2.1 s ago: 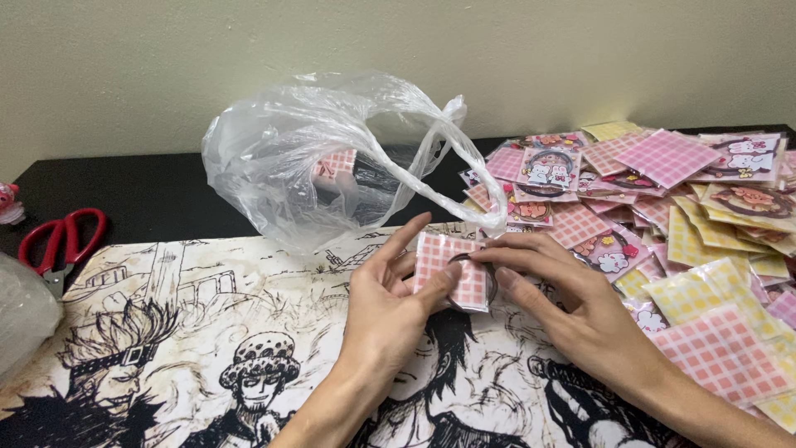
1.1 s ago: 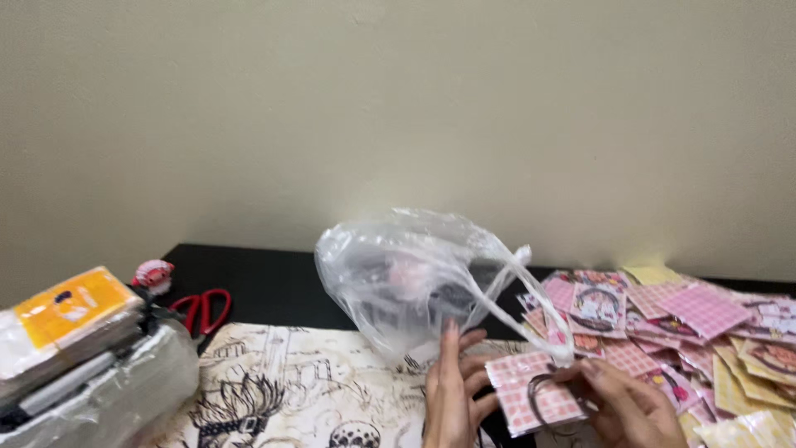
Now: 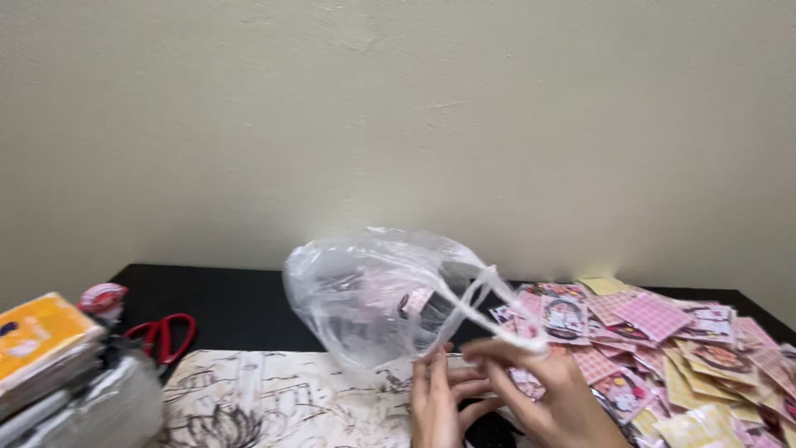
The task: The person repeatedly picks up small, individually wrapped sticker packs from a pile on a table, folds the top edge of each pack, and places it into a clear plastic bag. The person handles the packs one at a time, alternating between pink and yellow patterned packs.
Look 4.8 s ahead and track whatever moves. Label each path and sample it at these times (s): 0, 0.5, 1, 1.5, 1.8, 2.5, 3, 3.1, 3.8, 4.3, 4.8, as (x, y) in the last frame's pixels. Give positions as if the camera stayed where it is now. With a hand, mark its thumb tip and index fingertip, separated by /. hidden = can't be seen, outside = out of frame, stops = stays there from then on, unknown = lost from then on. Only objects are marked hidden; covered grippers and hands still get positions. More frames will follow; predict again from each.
pink checkered pack: hidden (540, 383) (540, 383) (532, 399) (513, 397) (497, 367) (517, 398) (517, 396) (519, 381) stops
left hand: (438, 350)/(447, 346) (472, 376)/(482, 367) (491, 384)/(505, 380) (548, 420)/(547, 398) (514, 389)/(516, 370) (495, 382)/(485, 350) (542, 417)/(534, 381) (533, 407)/(528, 381) (529, 399)/(522, 376) stops
right hand: (495, 376)/(481, 354) outside/(679, 439) (558, 383)/(556, 335) (527, 443)/(533, 369) (520, 445)/(525, 376) (521, 416)/(520, 360) (536, 396)/(523, 365) (535, 394)/(524, 369) (539, 381)/(529, 361) (541, 380)/(528, 359) (542, 374)/(529, 359)

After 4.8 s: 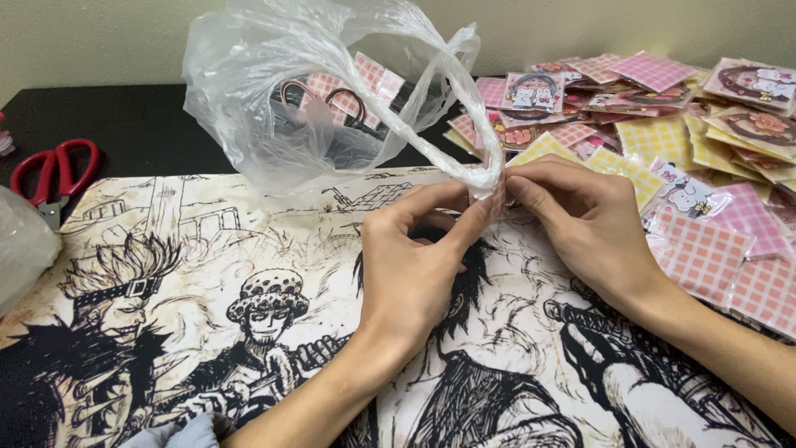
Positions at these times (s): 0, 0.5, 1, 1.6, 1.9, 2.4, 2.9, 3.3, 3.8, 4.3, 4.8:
pink checkered pack: (490, 199) (480, 189) (493, 190) (487, 192) (484, 188) (484, 183) (498, 200) (501, 201) (500, 201) (491, 188) (468, 238)
black hair tie: hidden hidden hidden hidden (539, 182) (564, 190) (550, 207) hidden hidden hidden (527, 240)
left hand: (490, 208)/(488, 188) (463, 195)/(461, 175) (461, 201)/(457, 176) (456, 204)/(445, 175) (449, 202)/(436, 168) (455, 195)/(422, 147) (466, 208)/(465, 175) (469, 210)/(459, 174) (467, 211)/(432, 147) (457, 202)/(418, 139) (470, 210)/(470, 196)
right hand: (517, 188)/(502, 174) (541, 161)/(524, 153) (552, 166)/(527, 160) (518, 187)/(503, 192) (564, 152)/(542, 167) (584, 141)/(571, 141) (551, 160)/(510, 189) (535, 177)/(508, 207) (523, 187)/(510, 216) (524, 189)/(512, 216) (504, 231)/(490, 242)

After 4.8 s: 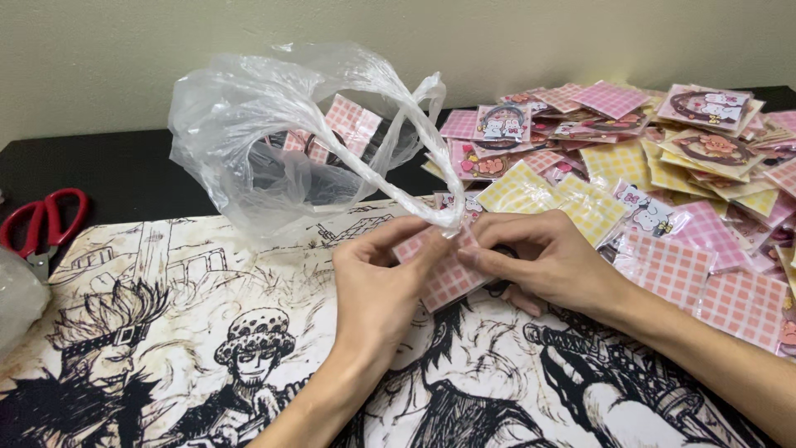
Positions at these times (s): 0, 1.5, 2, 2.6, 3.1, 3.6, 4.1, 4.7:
pink checkered pack: (445, 265) (445, 264) (419, 241) (348, 149) stops
yellow checkered pack: (519, 194) (519, 194) hidden hidden (505, 226) (504, 196) (428, 216) (446, 231)
black hair tie: (501, 264) (454, 231) (417, 209) (400, 183) (383, 155) stops
clear plastic bag: (301, 139) (301, 139) (301, 139) (276, 161) (306, 152) stops
left hand: (445, 239)/(445, 225) (447, 247)/(415, 202) (345, 223)/(402, 222) (374, 235)/(424, 228) (413, 231)/(448, 251) (436, 238)/(459, 252) (417, 216)/(425, 208) (457, 251)/(452, 227)
right hand: (479, 257)/(467, 268) (514, 231)/(491, 228) (475, 183)/(462, 209) (411, 112)/(393, 143) (513, 229)/(512, 189) (501, 237)/(500, 165) (472, 261)/(469, 201) (479, 257)/(473, 194)

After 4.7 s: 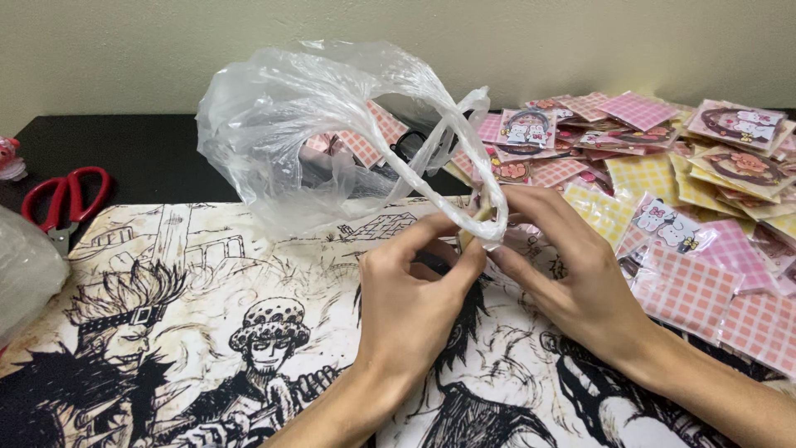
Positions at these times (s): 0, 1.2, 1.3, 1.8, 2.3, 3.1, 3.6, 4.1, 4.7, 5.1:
yellow checkered pack: (474, 227) hidden hidden hidden (491, 248) (488, 248) (543, 201) (480, 224) (503, 243) (507, 236)
left hand: (479, 249)/(474, 224) (588, 270)/(574, 214) (589, 269)/(574, 214) (611, 323)/(618, 257) outside outside (496, 234)/(479, 208) (479, 240)/(476, 209) (513, 258)/(505, 219) (512, 266)/(509, 227)
right hand: (500, 257)/(499, 192) (506, 188)/(515, 156) (505, 182)/(515, 149) (504, 222)/(517, 176) (503, 256)/(506, 188) (504, 255)/(504, 195) (560, 212)/(573, 155) (517, 240)/(521, 189) (525, 239)/(522, 184) (523, 240)/(519, 196)

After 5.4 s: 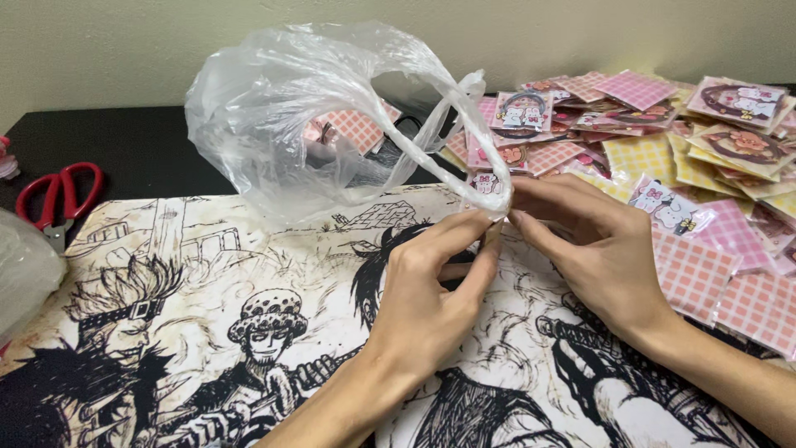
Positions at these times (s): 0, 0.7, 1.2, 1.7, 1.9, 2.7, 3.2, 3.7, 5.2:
yellow checkered pack: (494, 227) (491, 229) (485, 225) (489, 202) (483, 198) (491, 207) (498, 215) (510, 229) (309, 133)
brown hair tie: hidden hidden hidden hidden hidden (585, 210) (568, 232) hidden hidden
left hand: (493, 248)/(498, 220) (474, 231)/(481, 203) (462, 222)/(467, 196) (453, 216)/(452, 187) (450, 215)/(441, 187) (449, 216)/(412, 172) (460, 226)/(422, 178) (382, 198)/(415, 216) (435, 215)/(465, 236)
right hand: (521, 223)/(514, 179) (522, 224)/(513, 179) (532, 208)/(530, 162) (540, 200)/(526, 184) (535, 201)/(511, 186) (573, 183)/(561, 175) (528, 216)/(514, 229) (538, 232)/(531, 246) (569, 248)/(550, 173)

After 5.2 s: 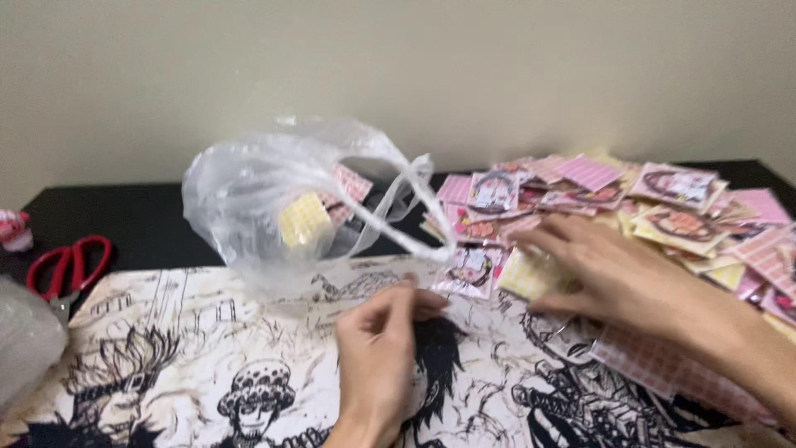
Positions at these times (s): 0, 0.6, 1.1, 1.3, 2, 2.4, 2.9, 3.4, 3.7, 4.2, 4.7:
yellow checkered pack: (532, 274) (478, 275) (426, 282) (432, 284) (438, 282) (443, 285) (454, 287) (445, 282) (439, 280) (429, 289) (436, 278)
left hand: (408, 284)/(438, 303) (455, 300)/(444, 280) (434, 295)/(440, 277) (444, 298)/(443, 275) (452, 299)/(445, 274) (467, 310)/(448, 277) (468, 322)/(460, 294) (447, 296)/(446, 278) (448, 296)/(445, 272) (434, 296)/(432, 270) (440, 290)/(433, 275)
right hand: (537, 309)/(516, 238) (494, 273)/(494, 227) (459, 315)/(455, 276) (459, 310)/(455, 262) (466, 306)/(456, 253) (466, 308)/(456, 246) (468, 298)/(461, 256) (471, 287)/(462, 257) (475, 287)/(462, 259) (474, 294)/(459, 268) (474, 299)/(459, 276)

